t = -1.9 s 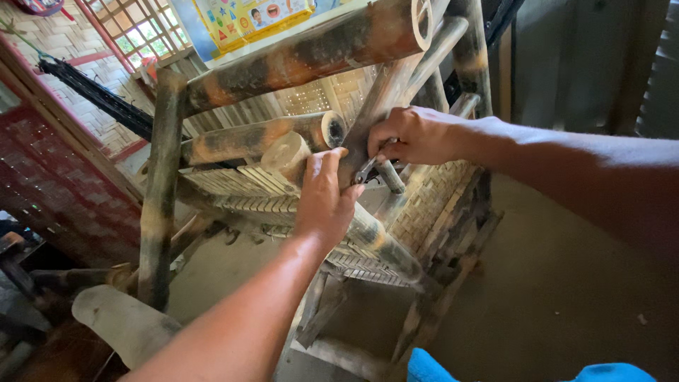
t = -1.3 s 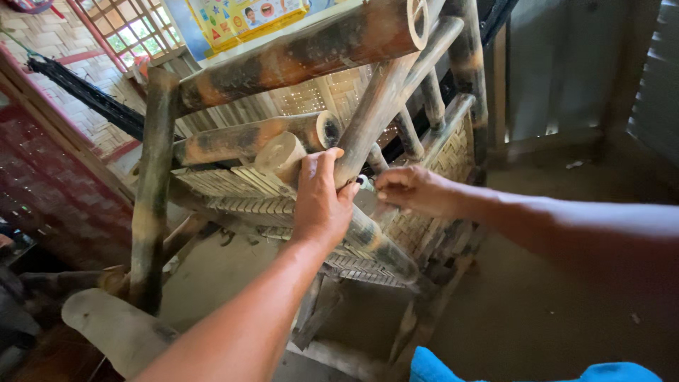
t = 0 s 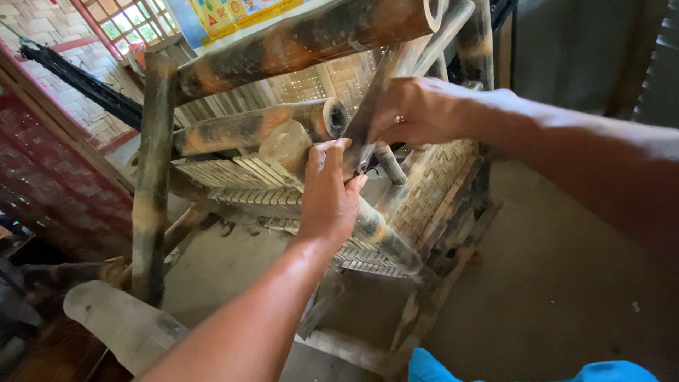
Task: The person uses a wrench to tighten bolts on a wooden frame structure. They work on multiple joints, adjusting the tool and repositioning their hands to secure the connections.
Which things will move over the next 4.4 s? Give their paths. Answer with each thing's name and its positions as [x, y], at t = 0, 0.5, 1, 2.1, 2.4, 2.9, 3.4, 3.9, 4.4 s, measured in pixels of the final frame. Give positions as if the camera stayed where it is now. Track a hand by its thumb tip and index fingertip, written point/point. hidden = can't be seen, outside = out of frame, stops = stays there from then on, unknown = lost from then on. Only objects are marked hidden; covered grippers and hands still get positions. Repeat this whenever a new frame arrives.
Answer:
small metal open-end wrench: [368, 156] [379, 175] [377, 170] [331, 202] [353, 143] [384, 172] [380, 178] [367, 194] [364, 204]
left hand: [364, 177]/[347, 140] [359, 179]/[349, 141] [358, 177]/[348, 140] [322, 184]/[327, 175] [330, 195]/[321, 179] [334, 194]/[317, 178] [338, 193]/[320, 174] stops
right hand: [375, 140]/[369, 139] [393, 180]/[386, 176] [386, 170]/[382, 166] [331, 181]/[329, 191] [336, 150]/[341, 149] [398, 164]/[398, 174] [390, 179]/[388, 179] [363, 213]/[370, 222] [360, 226]/[357, 241]

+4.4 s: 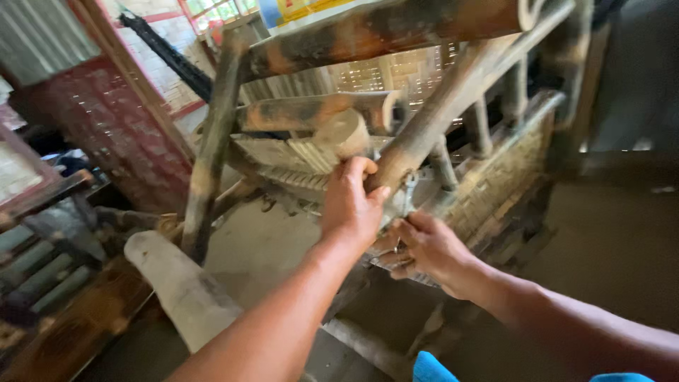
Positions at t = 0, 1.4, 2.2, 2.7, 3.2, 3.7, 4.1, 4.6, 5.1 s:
small metal open-end wrench: [406, 204] [420, 131] [427, 147] [427, 147] [431, 157] [433, 150] [426, 164] [424, 168] [421, 172]
left hand: [386, 188]/[372, 168] [383, 193]/[369, 170] [386, 194]/[371, 171] [383, 191]/[365, 171] [402, 187]/[367, 176] [415, 186]/[359, 178] [411, 181]/[358, 179] [404, 186]/[359, 178] [408, 182]/[362, 176]
right hand: [399, 225]/[394, 239] [421, 139]/[417, 136] [425, 145]/[429, 137] [435, 146]/[437, 132] [454, 151]/[453, 143] [438, 155]/[442, 137] [436, 162]/[443, 153] [435, 166]/[439, 160] [431, 167]/[438, 166]

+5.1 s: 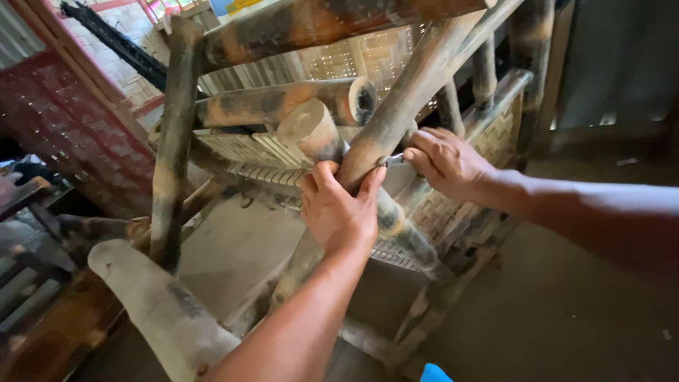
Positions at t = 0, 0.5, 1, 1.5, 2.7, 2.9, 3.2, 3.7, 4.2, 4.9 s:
small metal open-end wrench: [397, 159] [395, 171] [403, 177] [399, 171] [452, 189] [440, 167] [418, 161] [402, 145] [403, 155] [398, 158]
right hand: [407, 154]/[414, 152] [404, 166]/[406, 188] [402, 195]/[419, 196] [382, 179]/[403, 195] [433, 204]/[453, 220] [450, 172]/[458, 195] [436, 160]/[439, 172] [409, 139]/[423, 133] [417, 152]/[414, 146] [405, 155]/[412, 153]

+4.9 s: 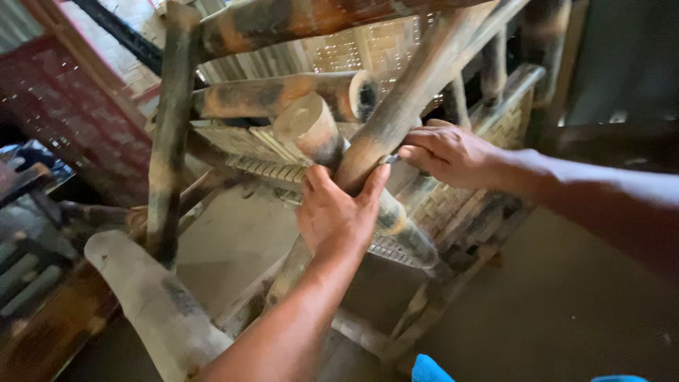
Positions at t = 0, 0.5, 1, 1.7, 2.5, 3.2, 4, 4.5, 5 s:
small metal open-end wrench: [393, 158] [390, 161] [404, 138] [259, 347] outside outside outside outside outside
left hand: [386, 170]/[326, 172] [380, 172]/[325, 176] [284, 268]/[292, 260] outside outside outside outside outside outside
right hand: [400, 155]/[408, 153] [399, 161]/[411, 166] [416, 144]/[425, 146] [249, 367]/[254, 345] outside outside outside outside outside

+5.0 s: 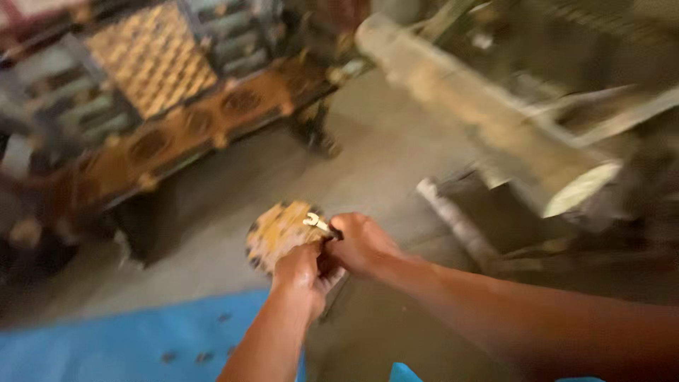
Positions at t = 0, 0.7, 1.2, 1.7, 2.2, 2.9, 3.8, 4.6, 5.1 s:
small metal open-end wrench: [326, 227] outside outside outside outside outside hidden hidden hidden
left hand: [320, 238]/[326, 237] outside outside outside outside outside outside outside outside
right hand: [331, 246]/[334, 238] outside outside outside outside outside unknown

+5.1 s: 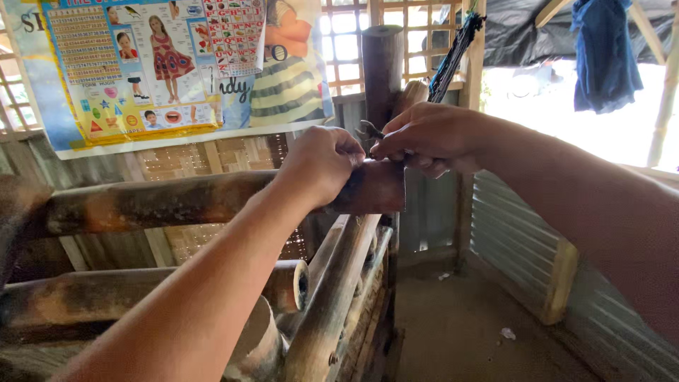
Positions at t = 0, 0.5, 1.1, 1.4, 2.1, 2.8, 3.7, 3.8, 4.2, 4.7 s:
small metal open-end wrench: [376, 133] [381, 131] [380, 137] [382, 133] [365, 130] [355, 138] [353, 140] [355, 137] stops
small rusty nut: hidden hidden [373, 161] [374, 158] [367, 158] [360, 158] [356, 160] stops
left hand: [359, 159]/[359, 156] [359, 156]/[357, 157] [359, 166]/[360, 159] [363, 167]/[361, 160] [360, 170]/[353, 156] [371, 180]/[349, 157] [360, 166]/[352, 158] [360, 166]/[351, 158] [361, 164]/[350, 158] [357, 170]/[348, 156]
right hand: [374, 151]/[393, 160] [382, 151]/[398, 166] [377, 154]/[392, 168] [380, 152]/[389, 164] [365, 148]/[384, 158] [357, 155]/[376, 162] [358, 154]/[367, 157] [357, 155]/[364, 157] [357, 160]/[361, 153] [357, 162]/[357, 151]

